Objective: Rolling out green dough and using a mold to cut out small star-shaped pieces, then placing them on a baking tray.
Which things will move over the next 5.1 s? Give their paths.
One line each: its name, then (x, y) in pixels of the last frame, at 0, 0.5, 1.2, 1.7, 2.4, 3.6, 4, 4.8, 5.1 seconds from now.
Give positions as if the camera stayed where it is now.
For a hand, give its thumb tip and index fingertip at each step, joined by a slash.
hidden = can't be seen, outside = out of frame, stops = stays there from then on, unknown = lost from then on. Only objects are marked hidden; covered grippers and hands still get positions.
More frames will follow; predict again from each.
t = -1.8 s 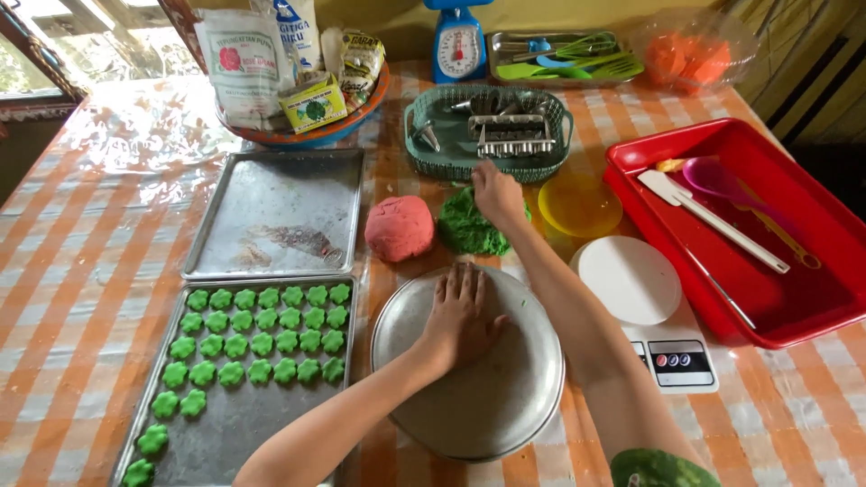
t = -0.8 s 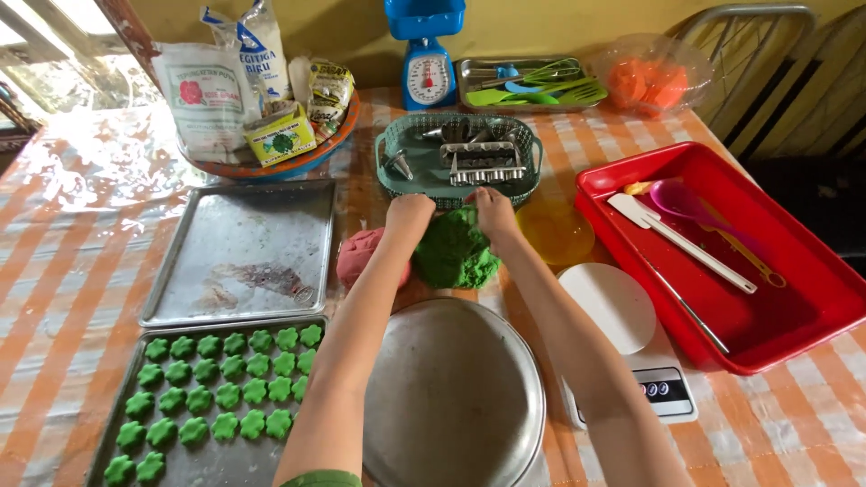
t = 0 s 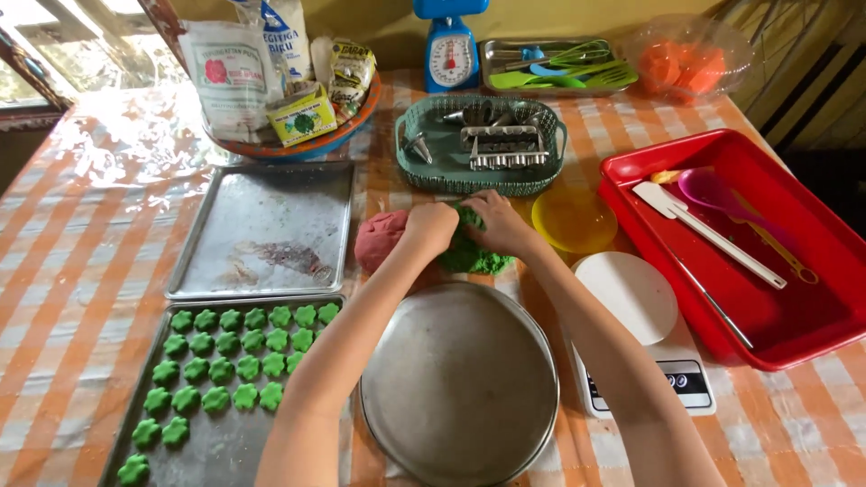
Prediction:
large green dough lump: (471, 243) (473, 231) (498, 214) (492, 271) (474, 282) (484, 348) (497, 382) (456, 332) (463, 346)
left hand: (439, 230)/(439, 236) (444, 224)/(444, 236) (459, 223)/(481, 196) (502, 289)/(501, 264) (450, 273)/(443, 262) (488, 336)/(474, 288) (522, 388)/(514, 343) (467, 320)/(452, 279) (490, 335)/(477, 299)
right hand: (462, 228)/(462, 205) (459, 268)/(463, 209) (505, 212)/(493, 189) (491, 304)/(501, 229) (562, 277)/(575, 234) (520, 303)/(533, 261) (553, 304)/(478, 257) (466, 333)/(462, 325) (480, 327)/(472, 339)

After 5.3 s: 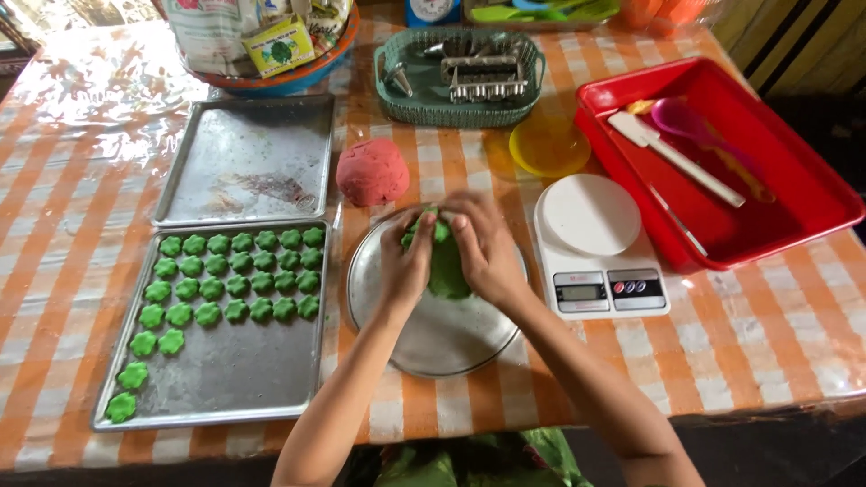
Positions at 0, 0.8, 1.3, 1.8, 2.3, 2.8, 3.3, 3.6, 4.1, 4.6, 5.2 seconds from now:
large green dough lump: (441, 254) (445, 283) (459, 250) (442, 242) (459, 262) (466, 259) (449, 234) (451, 258) (471, 290) (459, 292) (495, 241)
left hand: (434, 209)/(448, 216) (398, 208)/(432, 218) (466, 229)/(446, 198) (432, 224)/(422, 196) (486, 282)/(477, 208) (450, 253)/(463, 194) (454, 217)/(449, 188) (492, 304)/(476, 247) (509, 286)/(479, 280) (430, 227)/(437, 219) (411, 218)/(422, 215)
right hand: (458, 213)/(438, 202) (442, 232)/(437, 260) (502, 204)/(464, 188) (455, 254)/(446, 232) (464, 224)/(466, 220) (538, 186)/(490, 161) (474, 220)/(453, 184) (449, 259)/(431, 225) (496, 199)/(496, 248) (481, 226)/(426, 203) (538, 170)/(528, 214)

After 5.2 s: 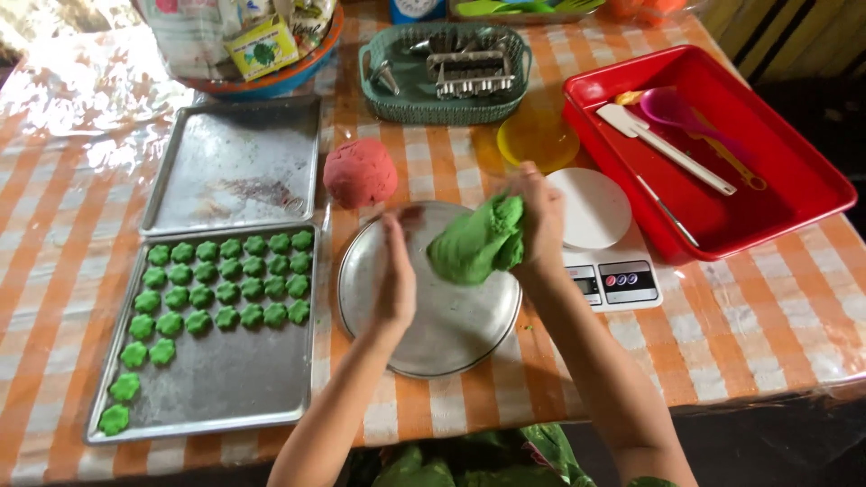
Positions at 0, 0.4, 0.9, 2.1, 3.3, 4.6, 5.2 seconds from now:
large green dough lump: (478, 241) (448, 268) (445, 301) (427, 241) (442, 249) (452, 276) (438, 235)
left hand: (393, 221)/(406, 216) (418, 213)/(458, 226) (483, 323)/(481, 237) (447, 271)/(422, 187) (418, 219)/(417, 204) (397, 223)/(424, 214) (387, 221)/(400, 197)
right hand: (518, 168)/(510, 213) (469, 212)/(446, 186) (404, 253)/(392, 201) (444, 238)/(431, 189) (432, 298)/(479, 176) (464, 217)/(452, 238) (505, 223)/(481, 180)

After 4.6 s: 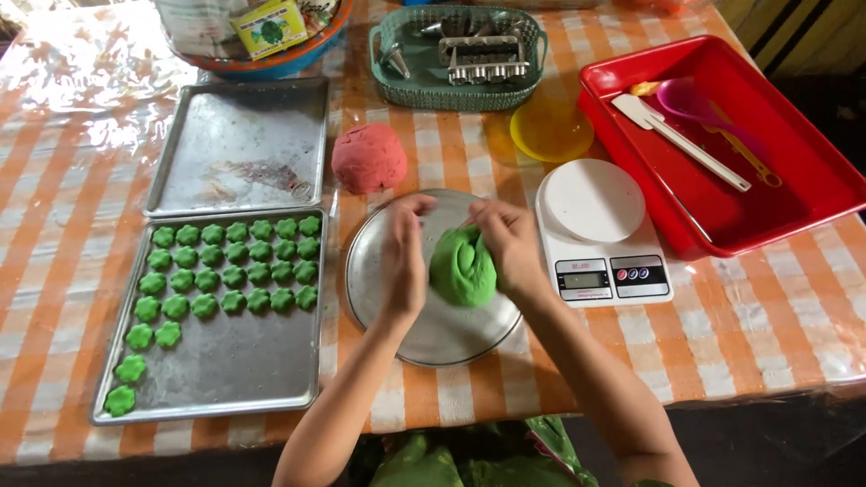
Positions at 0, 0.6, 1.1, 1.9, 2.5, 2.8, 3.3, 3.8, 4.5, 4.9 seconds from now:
large green dough lump: (463, 266) (451, 225) (454, 259) (435, 252) (435, 265) (438, 266) (432, 290) (438, 263) (451, 250) (436, 286)
left hand: (409, 212)/(435, 203) (398, 210)/(410, 185) (487, 275)/(466, 203) (404, 223)/(423, 198) (404, 226)/(454, 219) (417, 227)/(437, 209) (379, 231)/(397, 177) (486, 284)/(452, 192) (428, 211)/(440, 204) (379, 226)/(392, 176)
right hand: (475, 206)/(463, 228) (521, 213)/(495, 168) (469, 217)/(467, 246) (478, 271)/(482, 183) (440, 262)/(447, 271) (435, 233)/(438, 204) (412, 267)/(417, 268) (410, 213)/(389, 176) (480, 201)/(441, 180) (414, 267)/(395, 245)

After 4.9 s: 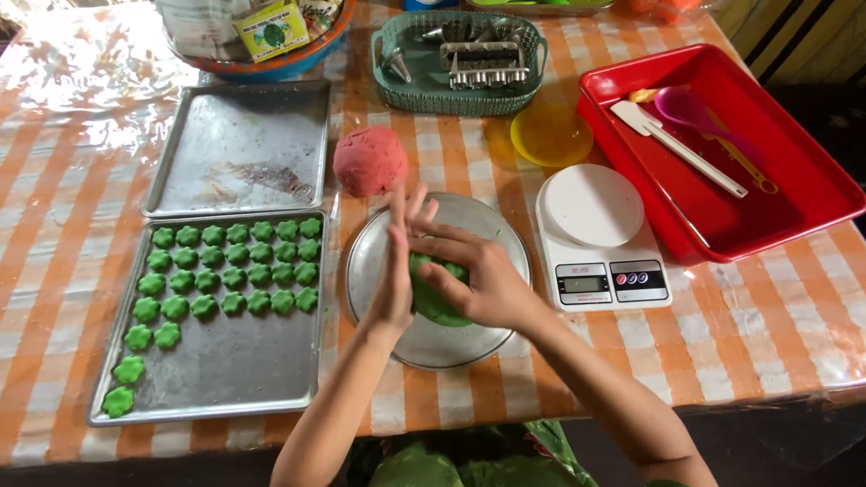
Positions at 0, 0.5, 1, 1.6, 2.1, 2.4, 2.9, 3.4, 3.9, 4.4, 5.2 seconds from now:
large green dough lump: (441, 288) (468, 260) (493, 170) (481, 153) (471, 150) (466, 146) (466, 143) (468, 142) (462, 146) (461, 147) (478, 144)
white spatula: (677, 147) (677, 147) (677, 147) (673, 144) (679, 77) (498, 160) (470, 168) (473, 170) (469, 180) (465, 177) (494, 149)
left hand: (387, 228)/(398, 178) (498, 283)/(458, 201) (510, 193)/(501, 153) (484, 200)/(473, 115) (478, 193)/(446, 132) (458, 189)/(436, 141) (462, 182)/(442, 157) (457, 188)/(442, 174) (451, 184)/(434, 170) (442, 191)/(436, 179) (470, 108)/(444, 84)
right hand: (420, 269)/(400, 247) (488, 204)/(461, 190) (697, 138)/(689, 130) (692, 173)/(690, 163) (698, 123)/(701, 127) (525, 210)/(503, 156) (507, 221)/(483, 173) (496, 212)/(483, 169) (498, 217)/(477, 182) (492, 214)/(473, 174) (499, 176)/(494, 148)

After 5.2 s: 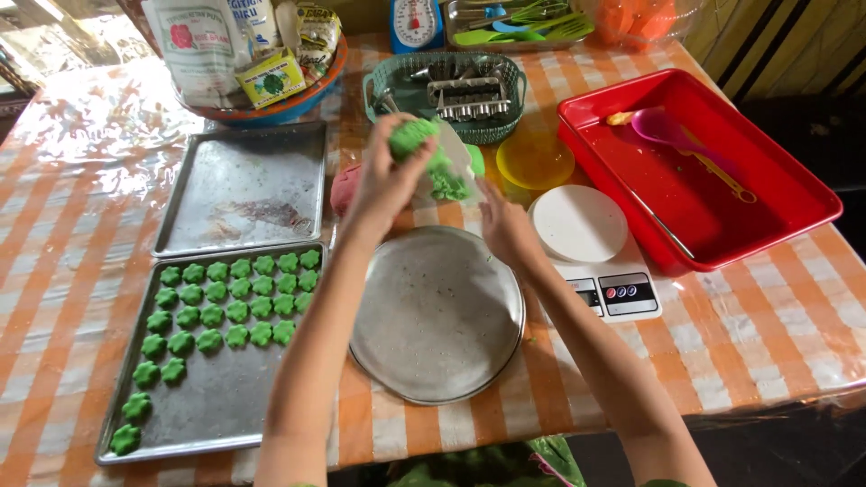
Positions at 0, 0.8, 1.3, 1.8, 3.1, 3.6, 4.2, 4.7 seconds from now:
small green dough piece: (413, 137) (585, 216) (588, 217) (590, 221) (596, 210) (584, 207) (587, 222) (587, 221)
white spatula: (472, 181) (721, 132) (670, 182) stops
left hand: (444, 146)/(421, 126) (591, 218)/(589, 180) (541, 245)/(541, 236) (588, 239)/(588, 202) (601, 230)/(595, 190) (592, 228)/(583, 189) (587, 235)/(581, 203) (429, 349)/(424, 357)
right hand: (483, 205)/(476, 179) (695, 168)/(717, 140) (632, 308)/(615, 300) (627, 336)/(612, 298) (658, 335)/(642, 300) (650, 336)/(632, 296) (656, 332)/(635, 297) (558, 400)/(566, 421)

